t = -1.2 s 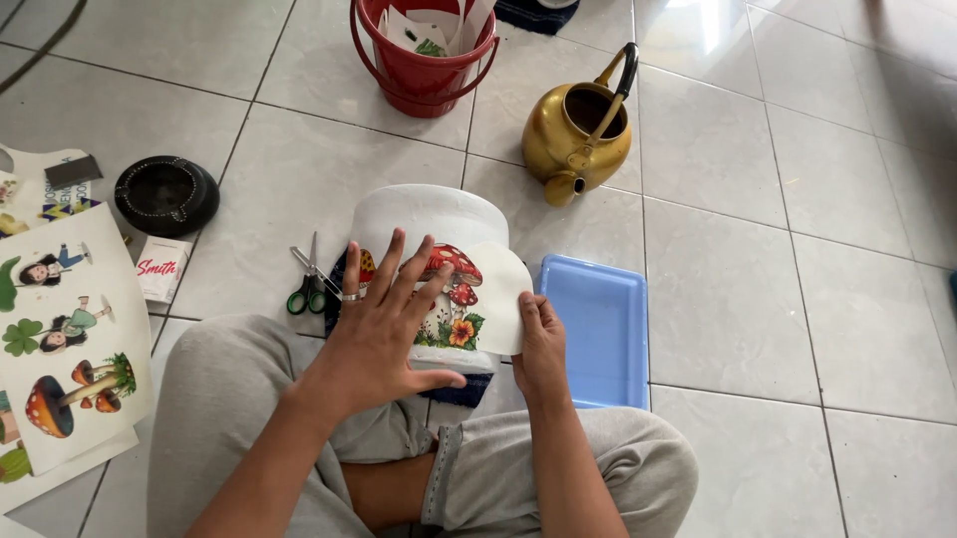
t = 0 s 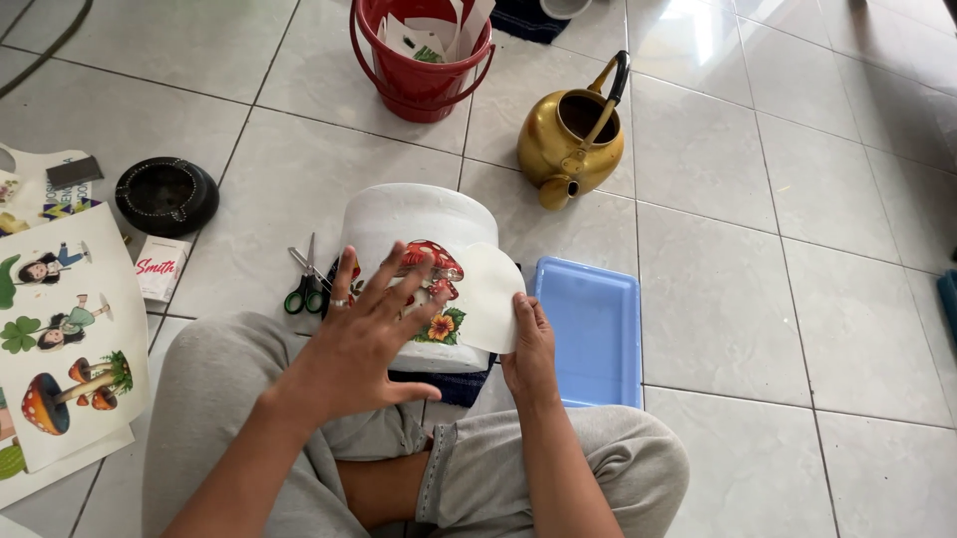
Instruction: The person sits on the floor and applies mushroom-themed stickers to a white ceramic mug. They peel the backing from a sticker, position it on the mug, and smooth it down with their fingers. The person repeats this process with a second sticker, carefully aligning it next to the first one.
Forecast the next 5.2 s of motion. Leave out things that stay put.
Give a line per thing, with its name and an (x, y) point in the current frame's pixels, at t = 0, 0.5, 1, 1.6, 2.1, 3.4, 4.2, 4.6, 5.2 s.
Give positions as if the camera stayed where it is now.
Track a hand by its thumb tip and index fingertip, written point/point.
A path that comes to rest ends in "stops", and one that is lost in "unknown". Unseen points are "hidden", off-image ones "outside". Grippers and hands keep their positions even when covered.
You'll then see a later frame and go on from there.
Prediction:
white ceramic mug with mushroom stickers: (416, 275) (411, 277) (413, 278) (414, 277) (413, 277) (420, 286) (436, 280) stops
white sticker backing paper: (489, 297) (492, 298) (489, 297) (493, 300) (502, 299) (553, 292) (557, 296) (547, 292) (549, 294)
left hand: (448, 397)/(451, 295) (464, 390)/(478, 334) (494, 318)/(450, 248) (500, 335)/(467, 261) (496, 339)/(464, 262) (435, 422)/(467, 389) (512, 343)/(500, 282) (459, 303)/(454, 247) (432, 311)/(433, 254)
right hand: (522, 295)/(518, 310) (524, 297)/(520, 303) (523, 296)/(519, 309) (525, 291)/(519, 306) (530, 297)/(519, 299) (579, 303)/(570, 290) (583, 304)/(573, 300) (577, 298)/(564, 293) (579, 300)/(567, 294)

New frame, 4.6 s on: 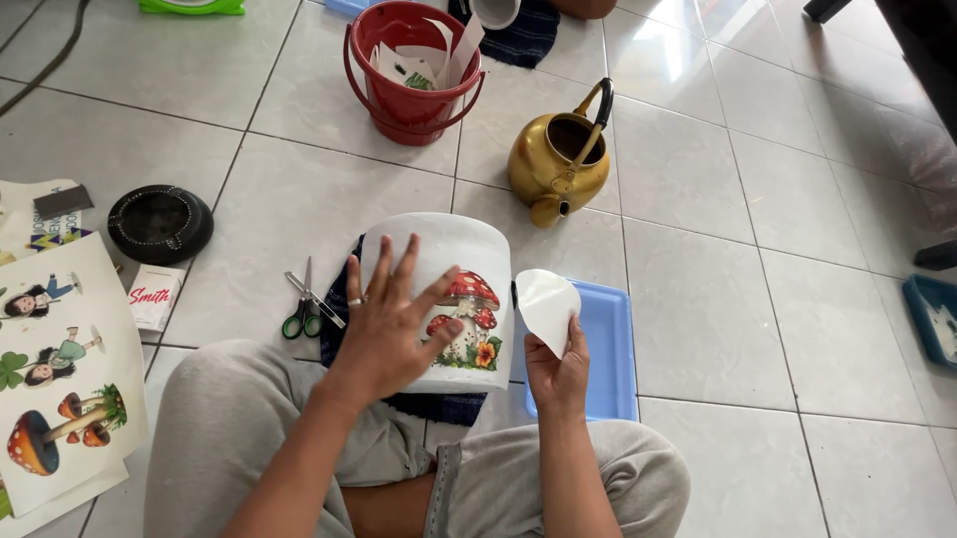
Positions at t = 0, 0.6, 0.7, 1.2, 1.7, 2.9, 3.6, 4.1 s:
left hand: (467, 323)/(459, 269) (442, 331)/(440, 276) (464, 359)/(474, 306) (502, 350)/(498, 304) (473, 338)/(477, 286) (528, 377)/(513, 315) (532, 361)/(510, 300) (510, 456)/(532, 454)
right hand: (577, 314)/(564, 308) (578, 315)/(566, 310) (577, 314)/(564, 309) (567, 319)/(559, 315) (565, 315)/(554, 308) (558, 317)/(539, 299) (555, 316)/(541, 307) (595, 316)/(582, 298)

